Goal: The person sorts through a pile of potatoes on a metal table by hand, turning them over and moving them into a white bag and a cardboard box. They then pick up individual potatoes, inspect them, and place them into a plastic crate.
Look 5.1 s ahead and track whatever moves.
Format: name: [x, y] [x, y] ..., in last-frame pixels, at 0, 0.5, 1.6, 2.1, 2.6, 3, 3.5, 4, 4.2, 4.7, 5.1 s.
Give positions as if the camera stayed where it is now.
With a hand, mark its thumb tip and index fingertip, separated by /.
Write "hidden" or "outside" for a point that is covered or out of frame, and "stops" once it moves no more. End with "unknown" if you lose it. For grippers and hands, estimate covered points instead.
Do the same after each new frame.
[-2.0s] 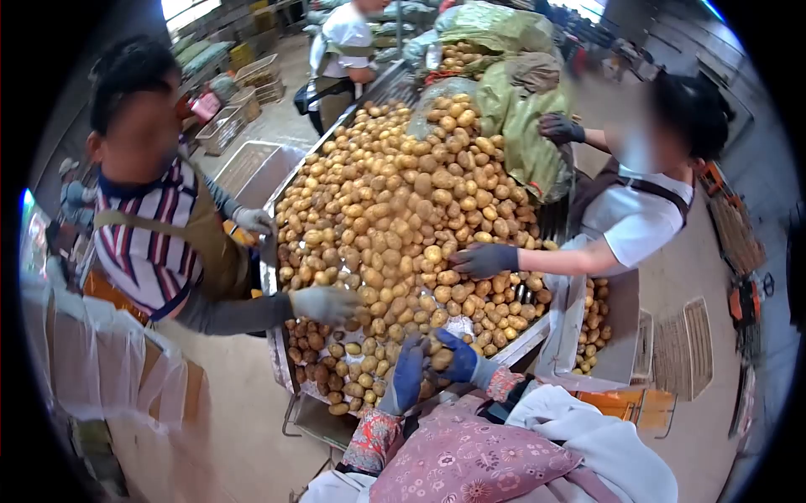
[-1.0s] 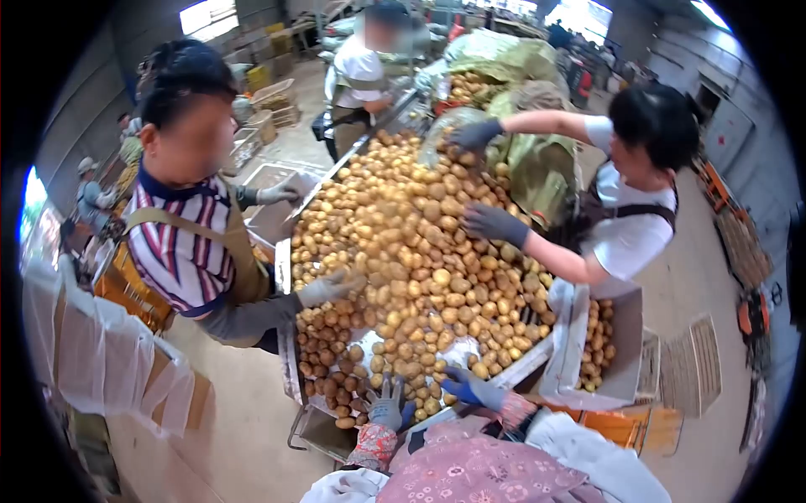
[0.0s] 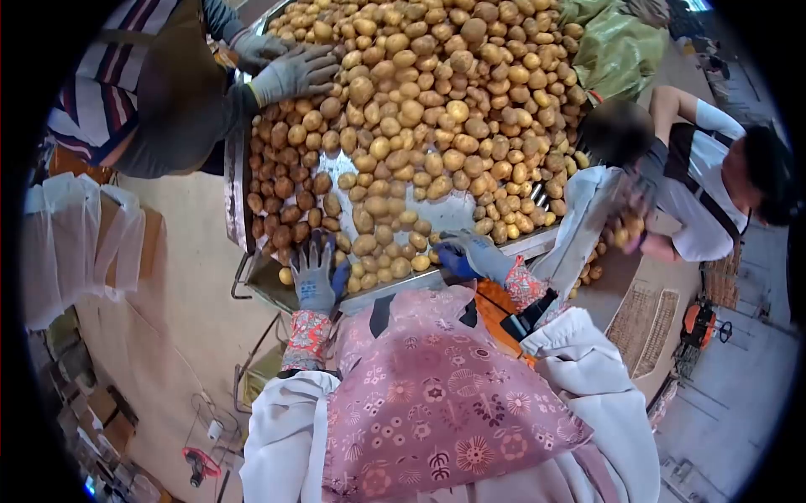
oblong yellow potato: hidden hidden [472, 188] [421, 223] [507, 266] hidden hidden hidden hidden hidden hidden
yellow potato: hidden hidden hidden hidden hidden hidden hidden [436, 221] [594, 275] hidden hidden
left hand: [347, 264]/[333, 236] [391, 219]/[386, 188] [356, 213]/[349, 184] [284, 254]/[278, 244] [326, 268]/[320, 261] [365, 212]/[350, 182] [327, 284]/[314, 258] [395, 169]/[381, 139] [401, 185]/[392, 151] [354, 233]/[347, 227] [353, 274]/[335, 261]
right hand: [444, 256]/[437, 245] [431, 194]/[428, 180] [470, 177]/[459, 182] [411, 237]/[416, 217] [497, 279]/[500, 255] [451, 253]/[452, 227] [431, 243]/[419, 226] [428, 221]/[430, 210] [595, 280]/[579, 258] [425, 232]/[417, 219] [431, 242]/[415, 235]

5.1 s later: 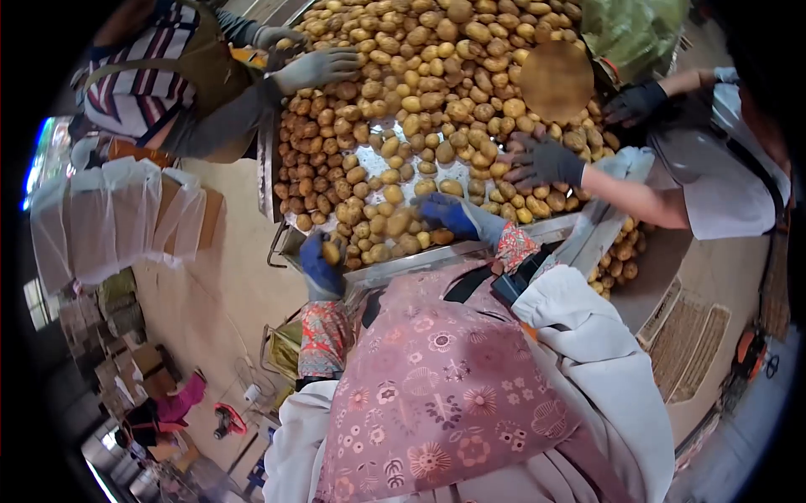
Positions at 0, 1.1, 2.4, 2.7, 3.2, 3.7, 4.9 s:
left hand: [343, 242]/[330, 230] [406, 249]/[412, 228] [333, 145]/[317, 126] [333, 215]/[329, 193] [340, 218]/[337, 197] [337, 145]/[331, 123] [303, 224]/[300, 214]
right hand: [425, 217]/[414, 212] [459, 227]/[458, 212] [382, 210]/[379, 193] [456, 209]/[451, 193] [426, 205]/[421, 189] [417, 125]/[413, 102] [395, 177]/[394, 157]

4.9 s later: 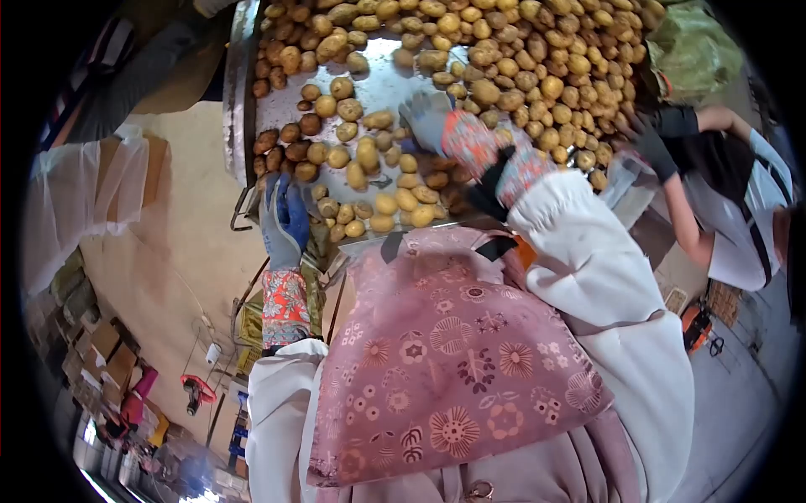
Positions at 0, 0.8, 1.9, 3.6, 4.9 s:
left hand: [295, 191]/[289, 177] [449, 171]/[461, 148] [404, 193]/[402, 155] [425, 162]/[425, 127] [383, 48]/[358, 44]
right hand: [408, 132]/[407, 106] [613, 327]/[611, 313] [499, 212]/[513, 185] [524, 206]/[541, 183] [535, 17]/[536, 18]

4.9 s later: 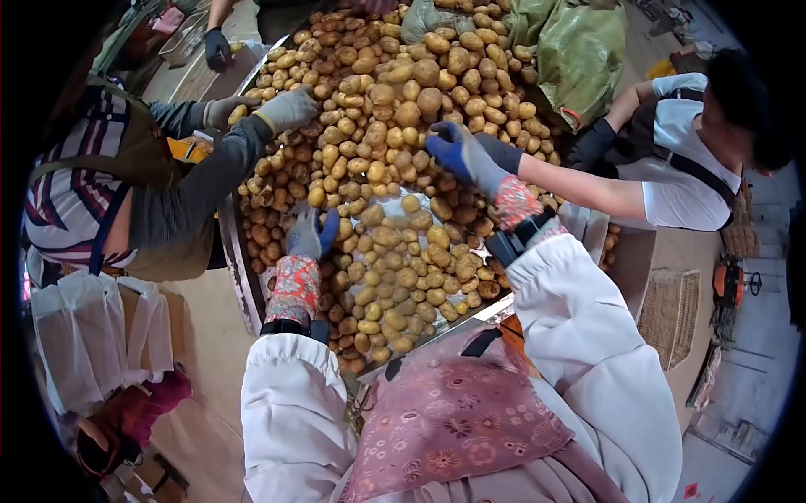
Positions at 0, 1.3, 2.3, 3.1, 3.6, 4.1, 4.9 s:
left hand: [335, 214]/[317, 212] [411, 282]/[402, 256] [413, 321]/[410, 300] [349, 330]/[334, 310] [342, 323]/[318, 303] [339, 323]/[332, 301] [364, 334]/[347, 312]
right hand: [431, 140]/[436, 136] [504, 316]/[504, 290] [589, 318]/[564, 300] [417, 326]/[419, 318] [424, 328]/[413, 325] [402, 237]/[403, 212] [417, 296]/[413, 280]

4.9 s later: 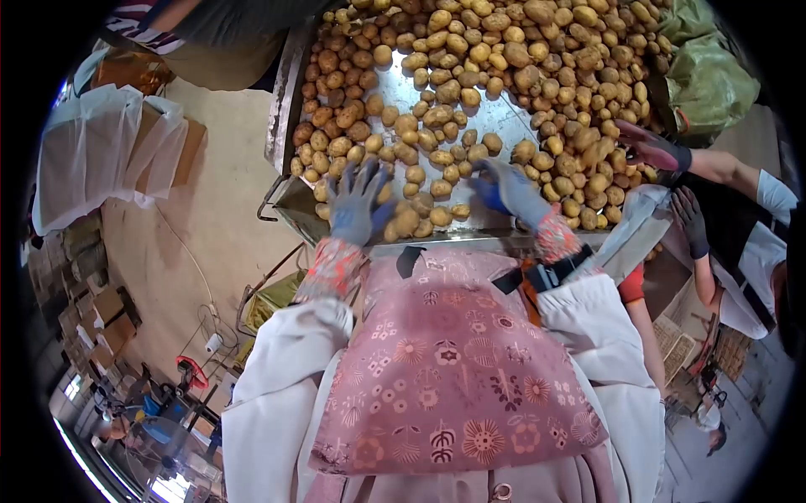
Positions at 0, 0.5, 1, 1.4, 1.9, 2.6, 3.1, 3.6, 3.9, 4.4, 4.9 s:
round pale yellow potato: hidden hidden hidden hidden hidden [568, 222] [560, 211] [585, 221] [576, 231] [580, 241] [616, 334]
left hand: [392, 201]/[386, 170] [371, 110]/[358, 89] [344, 145]/[335, 133] [446, 98]/[424, 67] [399, 173]/[392, 139] [471, 218]/[485, 197] [457, 222]/[478, 199] [451, 226]/[467, 197] stops
right hand: [468, 186]/[469, 170] [433, 149]/[419, 129] [500, 92]/[501, 70] [454, 161]/[439, 128] [585, 192]/[590, 182] [562, 220]/[572, 205] [583, 215]/[567, 195] [600, 229]/[593, 208] [587, 230]/[583, 213] [583, 243]/[586, 221] [619, 348]/[623, 322]

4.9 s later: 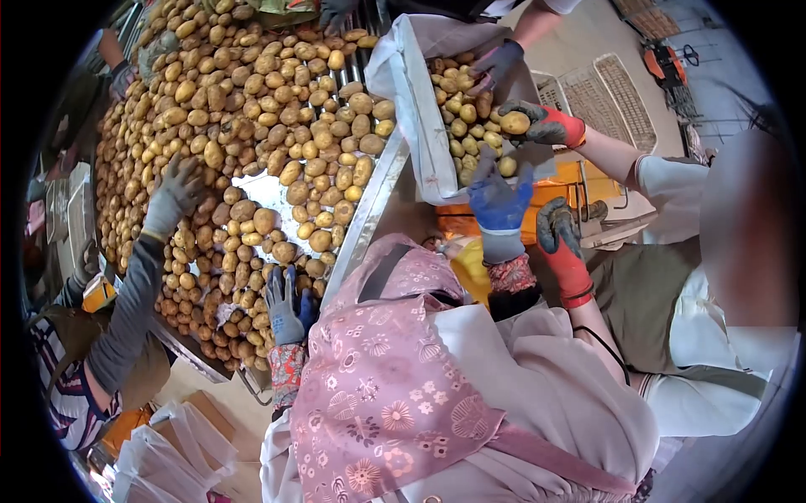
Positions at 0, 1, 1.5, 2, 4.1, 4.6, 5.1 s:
large golden potato: [264, 220] [264, 220] [263, 231] [313, 201] hidden hidden hidden
left hand: [305, 293]/[290, 267] [280, 315]/[245, 309] [276, 328]/[254, 321] [213, 247]/[202, 236] [278, 246]/[262, 220] [232, 273]/[200, 265] unknown
right hand: [526, 168]/[497, 151] [283, 239]/[276, 231] [257, 217]/[247, 232] [310, 229]/[295, 198] [443, 101]/[429, 93] [281, 264]/[268, 263] [318, 253]/[307, 234]

